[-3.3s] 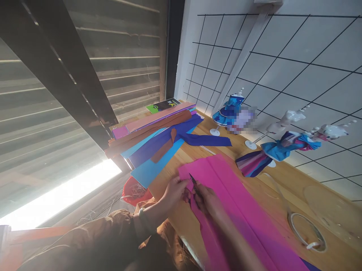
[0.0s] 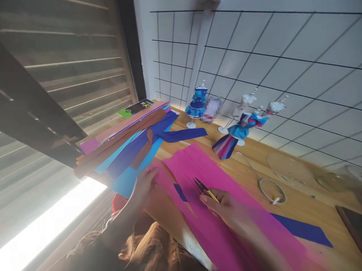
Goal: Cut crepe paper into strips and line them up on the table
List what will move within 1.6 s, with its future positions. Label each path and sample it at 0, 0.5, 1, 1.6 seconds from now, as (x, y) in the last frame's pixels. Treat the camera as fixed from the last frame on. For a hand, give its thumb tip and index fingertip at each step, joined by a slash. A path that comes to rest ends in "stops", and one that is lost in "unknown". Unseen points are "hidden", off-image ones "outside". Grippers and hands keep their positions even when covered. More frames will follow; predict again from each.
yellow and black thread snips: (209, 193) (343, 260) outside outside
large pink crepe paper sheet: (226, 203) (226, 203) (230, 213) (233, 215)
pink crepe paper strip: (184, 211) (197, 216) (213, 223) (228, 223)
right hand: (202, 194)/(208, 205) (327, 255)/(335, 263) (299, 248)/(300, 233) outside

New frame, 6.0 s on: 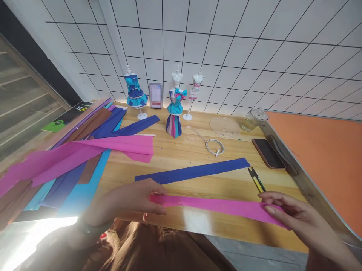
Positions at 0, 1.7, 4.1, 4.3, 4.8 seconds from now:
pink crepe paper strip: (215, 205) (197, 197) (191, 183) stops
left hand: (160, 209)/(157, 206) (178, 200)/(179, 198) (136, 191)/(132, 199) stops
right hand: (263, 209)/(259, 201) (243, 192)/(242, 191) (240, 170)/(239, 166) stops

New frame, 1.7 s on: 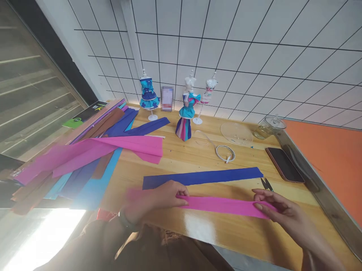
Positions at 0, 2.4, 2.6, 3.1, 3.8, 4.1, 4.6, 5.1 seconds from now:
pink crepe paper strip: (206, 204) (202, 189) (198, 189) (198, 189) (197, 189) (197, 191) stops
left hand: (187, 205)/(187, 203) (145, 191)/(141, 198) (145, 190)/(141, 198) (147, 190)/(141, 197) (148, 190)/(141, 197) (147, 192)/(140, 198) (146, 193)/(139, 199) (144, 191)/(139, 196)
right hand: (257, 204)/(256, 203) (253, 180)/(252, 176) (251, 179)/(250, 174) (252, 179)/(250, 173) (254, 179)/(251, 173) (255, 183)/(251, 178) (252, 191)/(247, 184) (235, 186)/(231, 182)

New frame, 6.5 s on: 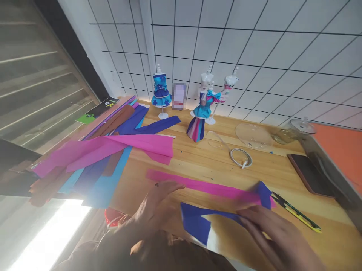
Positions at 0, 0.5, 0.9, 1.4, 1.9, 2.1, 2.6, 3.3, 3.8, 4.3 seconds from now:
yellow and black thread snips: (295, 212) (295, 212) (300, 215) (319, 224) stops
dark blue crepe paper strip: (226, 215) (219, 198) (221, 201) (227, 229) (213, 217) (201, 213) (201, 204) (204, 201) (200, 197) (198, 195)
left hand: (175, 210)/(182, 185) (189, 204)/(195, 203) (190, 199)/(195, 197) (186, 216)/(200, 216) (150, 194)/(152, 197) (146, 192)/(146, 192) (145, 178)/(142, 182) (147, 177)/(139, 179) stops
right hand: (247, 226)/(237, 214) (245, 204)/(241, 191) (307, 231)/(298, 213) (218, 248)/(212, 228) (242, 232)/(249, 239) (246, 223)/(252, 229) (255, 222)/(251, 220) (260, 216)/(254, 212) (260, 214)/(255, 214) (257, 209)/(254, 211)

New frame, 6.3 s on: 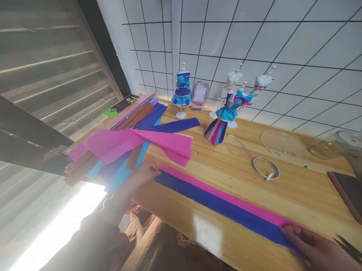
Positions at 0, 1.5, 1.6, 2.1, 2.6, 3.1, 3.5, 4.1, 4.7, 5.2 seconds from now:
left hand: (162, 172)/(156, 175) (212, 227)/(217, 201) (212, 226)/(217, 201) (212, 225)/(217, 201) (211, 224)/(217, 201) (210, 224)/(216, 200) (211, 223)/(218, 202) (213, 225)/(218, 203) (212, 223)/(217, 203) (190, 213)/(193, 186)

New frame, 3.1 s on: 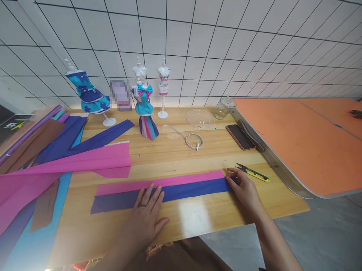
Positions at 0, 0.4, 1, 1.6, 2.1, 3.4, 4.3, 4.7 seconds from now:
left hand: (165, 218)/(165, 193) (166, 218)/(166, 194) (167, 219)/(166, 195) (164, 219)/(165, 195) (139, 226)/(138, 194) (117, 223)/(116, 196) (120, 220)/(118, 195) (119, 220)/(118, 196)
right hand: (228, 177)/(227, 169) (230, 178)/(230, 171) (171, 218)/(166, 200) (164, 217)/(162, 197) (163, 217)/(162, 197) (160, 211)/(158, 189) (210, 189)/(211, 172) (209, 190)/(211, 172)

